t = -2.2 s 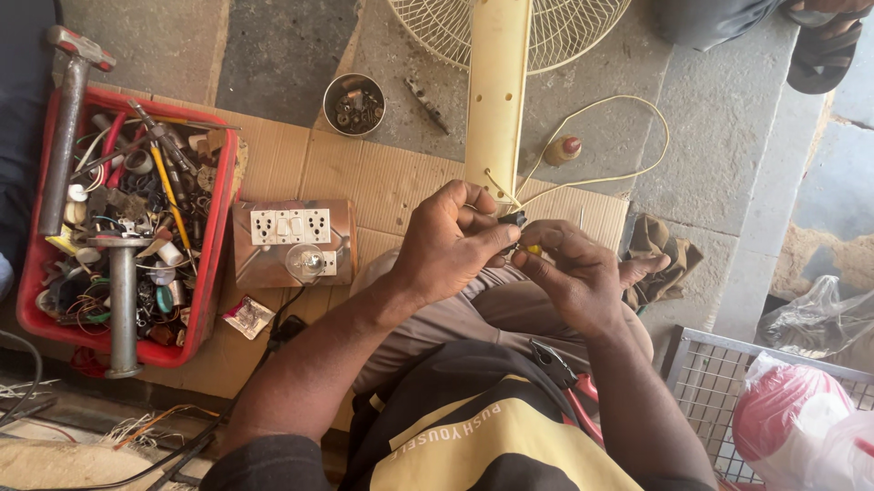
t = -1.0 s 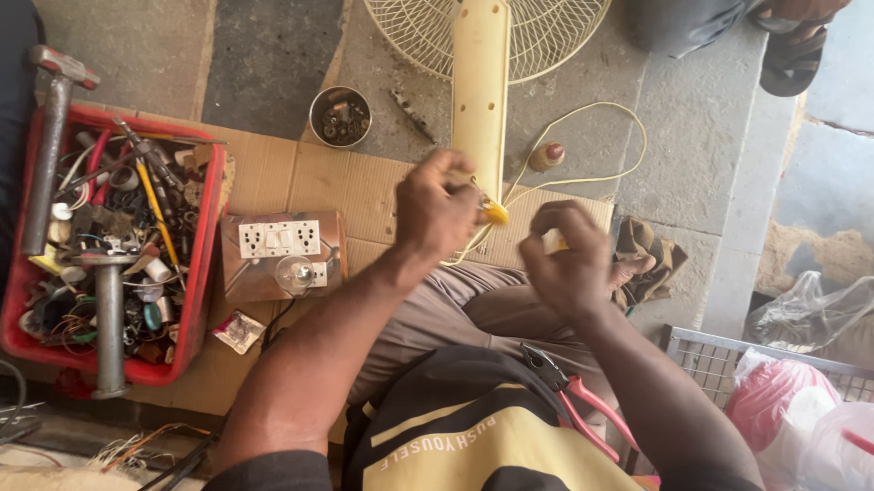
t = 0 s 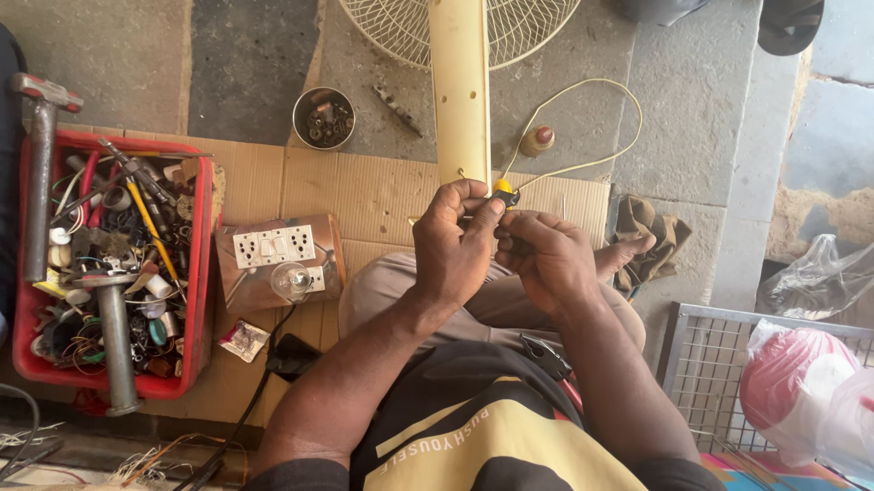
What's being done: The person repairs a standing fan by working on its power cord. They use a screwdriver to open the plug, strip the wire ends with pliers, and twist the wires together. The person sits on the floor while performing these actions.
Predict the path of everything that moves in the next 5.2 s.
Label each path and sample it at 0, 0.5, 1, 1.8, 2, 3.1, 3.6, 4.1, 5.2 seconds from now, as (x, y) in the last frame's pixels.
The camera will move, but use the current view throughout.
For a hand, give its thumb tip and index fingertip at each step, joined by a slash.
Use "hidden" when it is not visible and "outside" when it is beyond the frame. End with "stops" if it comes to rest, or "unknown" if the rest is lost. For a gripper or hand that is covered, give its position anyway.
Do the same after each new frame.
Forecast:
yellow two-pin plug: (503, 187) (489, 200) (495, 249) (508, 256) (497, 259) (486, 231) (420, 239) (374, 246) (386, 297)
cream fan power cord: (576, 166) (577, 166) (571, 165) (563, 168) (564, 170) (583, 179) (568, 182) (528, 200) (523, 204)
black insulating tape strip: (505, 199) (504, 212) (502, 223) (511, 234) (519, 236) hidden hidden hidden hidden
left hand: (497, 203)/(488, 191) (495, 213)/(490, 207) (489, 214)/(481, 209) (499, 260)/(505, 269) (502, 272)/(499, 284) (223, 247)/(225, 237) (459, 240)/(476, 244) (411, 229)/(418, 242) (41, 364)/(56, 348)
right hand: (517, 218)/(506, 220) (514, 228)/(516, 231) (505, 246)/(502, 231) (527, 215)/(519, 214) (533, 208)/(526, 208) (574, 190)/(549, 193) (534, 196)/(513, 165) (485, 276)/(475, 282) (520, 298)/(492, 283)

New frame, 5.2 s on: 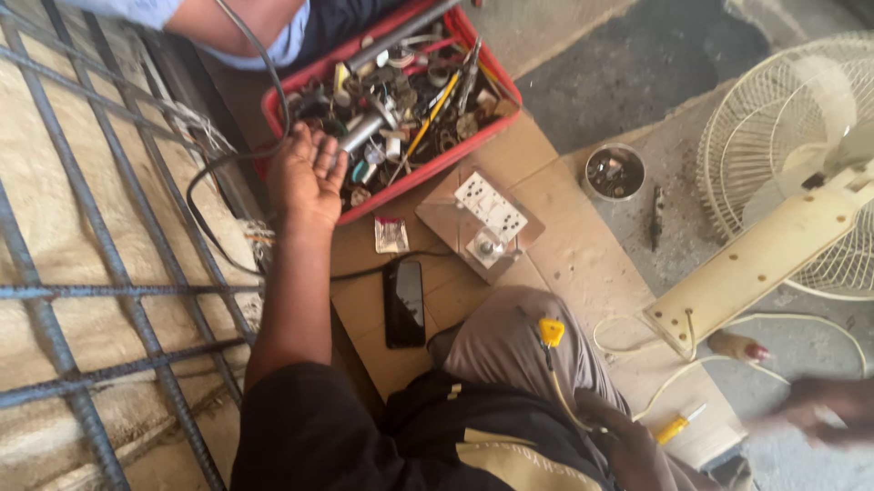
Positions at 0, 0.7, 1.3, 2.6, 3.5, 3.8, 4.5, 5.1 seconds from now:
yellow two-pin plug: (550, 330) (550, 330) (550, 330) (550, 330) (537, 315) (610, 323) (698, 290) (691, 228)
cream fan power cord: (676, 374) (682, 368) (682, 368) (682, 368) (658, 364) (671, 372) (709, 358) (730, 358)
red and blue handled pliers: hidden hidden hidden hidden (654, 426) (617, 452) (572, 404) (583, 362)
left hand: (298, 119)/(305, 117) (350, 66)/(372, 82) (449, 69)/(455, 81) (497, 277)/(498, 275) (488, 293)/(503, 280) (538, 309)/(556, 294) (618, 270)/(620, 262) (627, 246)/(631, 216)
right hand: (583, 427)/(573, 392) (637, 429)/(647, 401) (605, 419)/(616, 402) (586, 381)/(659, 339) (617, 443)/(629, 414) (592, 472)/(586, 446) (557, 443)/(546, 412) (577, 406)/(559, 366)

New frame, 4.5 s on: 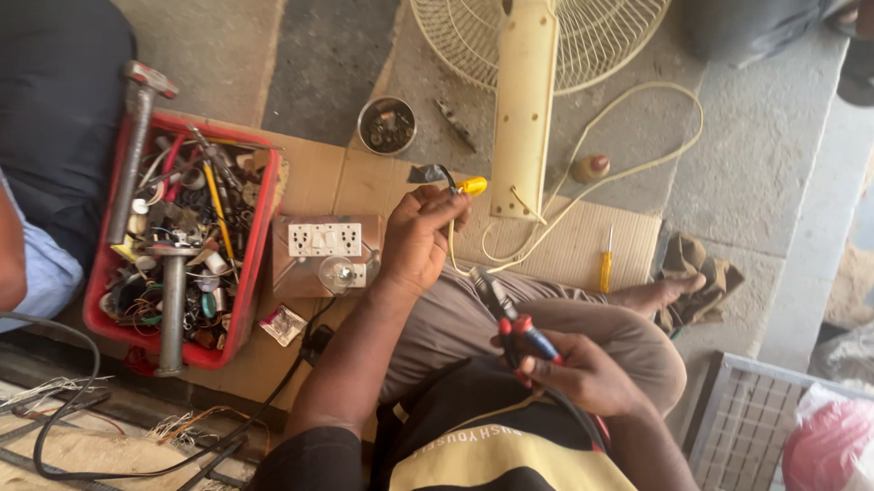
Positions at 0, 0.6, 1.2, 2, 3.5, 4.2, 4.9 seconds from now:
yellow two-pin plug: (472, 185) (391, 164) (406, 200) (424, 219) hidden (438, 248) (467, 227)
black insulating tape strip: (427, 173) (401, 192) (412, 219) (419, 235) (416, 247) (411, 226) (454, 224)
red and blue handled pliers: (513, 325) (476, 307) (462, 268) (475, 265) (501, 274) (499, 282) (626, 382)
left hand: (453, 197)/(451, 189) (427, 183)/(410, 157) (444, 200)/(410, 179) (450, 209)/(422, 207) (451, 239)/(440, 226) (444, 229)/(436, 219) (466, 236)/(464, 211)
right hand: (523, 366)/(503, 347) (505, 331)/(477, 308) (478, 291)/(446, 266) (477, 289)/(455, 273) (483, 328)/(467, 297) (490, 337)/(470, 309) (642, 407)/(625, 378)

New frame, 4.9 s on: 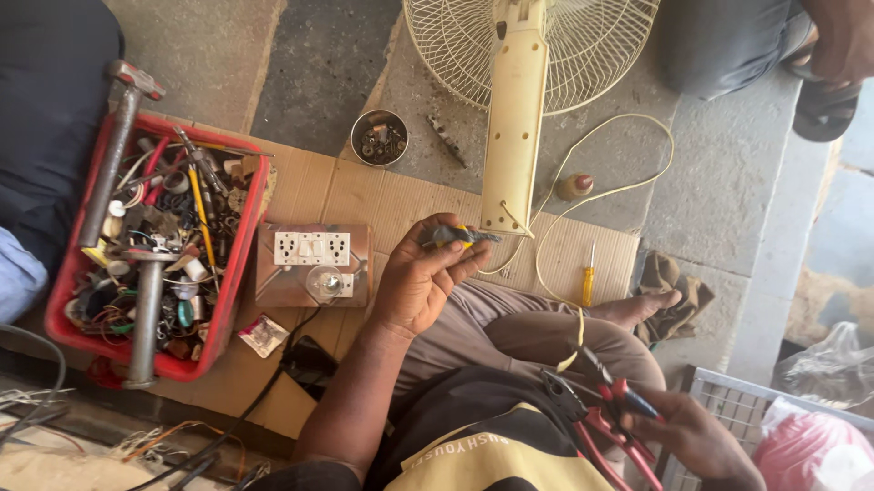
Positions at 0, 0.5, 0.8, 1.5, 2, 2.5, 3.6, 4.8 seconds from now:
yellow two-pin plug: (464, 237) (487, 246) (506, 262) (510, 292) (520, 303) (538, 316) (484, 301) (444, 271)
black insulating tape strip: (445, 236) (475, 226) (499, 245) (502, 271) (555, 246) (591, 257) outside hidden
red and blue handled pliers: (613, 391) (623, 394) (650, 391) stops
left hand: (456, 247)/(455, 223) (469, 240)/(484, 230) (504, 284)/(509, 233) (533, 315)/(524, 285) (540, 304)/(551, 296) (555, 329)/(559, 330) (485, 312)/(496, 286) (434, 267)/(433, 256)
right hand: (621, 419)/(605, 392) (648, 411)/(651, 406) (645, 312)/(652, 283) (523, 284)/(522, 267) (569, 257)/(564, 254) (659, 242)/(660, 238) outside (578, 276)/(596, 270)

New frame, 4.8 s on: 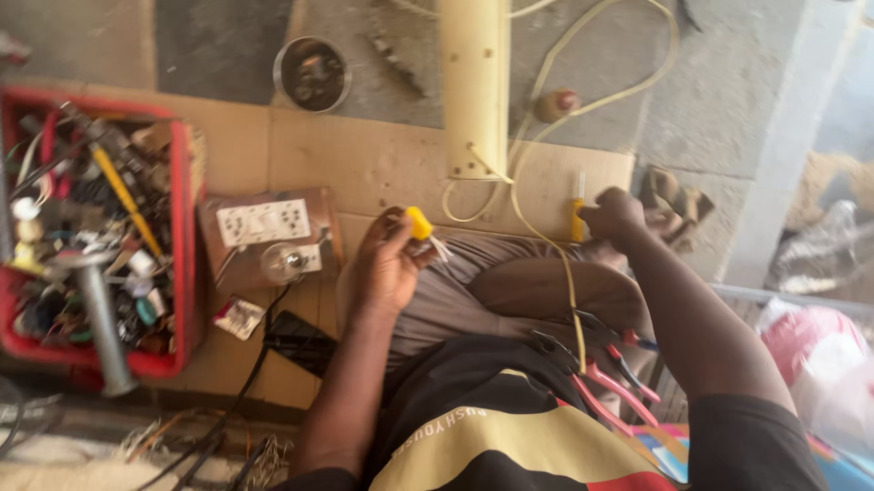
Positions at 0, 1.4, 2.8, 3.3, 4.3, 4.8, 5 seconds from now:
yellow two-pin plug: (418, 224) (435, 215) (448, 224) (446, 220) (443, 218) (531, 213) (557, 202)
yellow-handled screwdriver: (578, 215) (475, 223) (472, 247) (479, 237) (475, 237) (573, 224) (592, 216)
left hand: (407, 221)/(404, 208) (450, 213)/(447, 198) (458, 225)/(453, 220) (460, 220)/(450, 214) (457, 217)/(447, 212) (544, 216)/(534, 210) (569, 201)/(566, 190)
right hand: (567, 205)/(586, 194) (497, 214)/(476, 207) (482, 240)/(487, 257) (471, 224)/(483, 209) (478, 227)/(484, 230) (565, 227)/(569, 217) (578, 216)/(584, 215)

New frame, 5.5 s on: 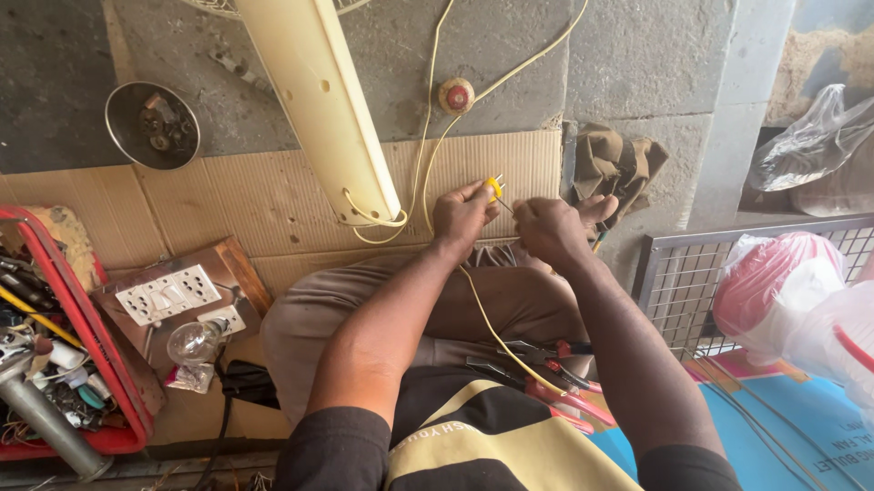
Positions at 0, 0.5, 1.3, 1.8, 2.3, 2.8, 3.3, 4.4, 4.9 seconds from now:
yellow two-pin plug: (493, 188) (486, 192) (484, 203) (487, 218) (504, 197) (491, 205) (489, 206) (506, 178) (504, 172)
yellow plug cover half: hidden hidden hidden (470, 225) (469, 203) hidden hidden (462, 208) (462, 208)
yellow-handled screwdriver: (511, 209) (505, 183) (497, 198) (502, 204) (515, 191) (497, 191) (495, 186) (524, 167) (532, 172)
left hand: (499, 173)/(502, 164) (488, 170)/(489, 172) (498, 197)/(501, 189) (487, 204)/(498, 196) (482, 198)/(468, 175) (488, 173)/(491, 174) (492, 178)/(490, 165) (456, 169)/(445, 157) (538, 368)/(540, 344)
right hand: (501, 201)/(507, 207) (462, 208)/(487, 164) (468, 234)/(477, 209) (476, 239)/(467, 207) (486, 213)/(490, 184) (482, 219)/(467, 178) (471, 202)/(464, 184) (503, 161)/(508, 146) (517, 169)/(537, 153)

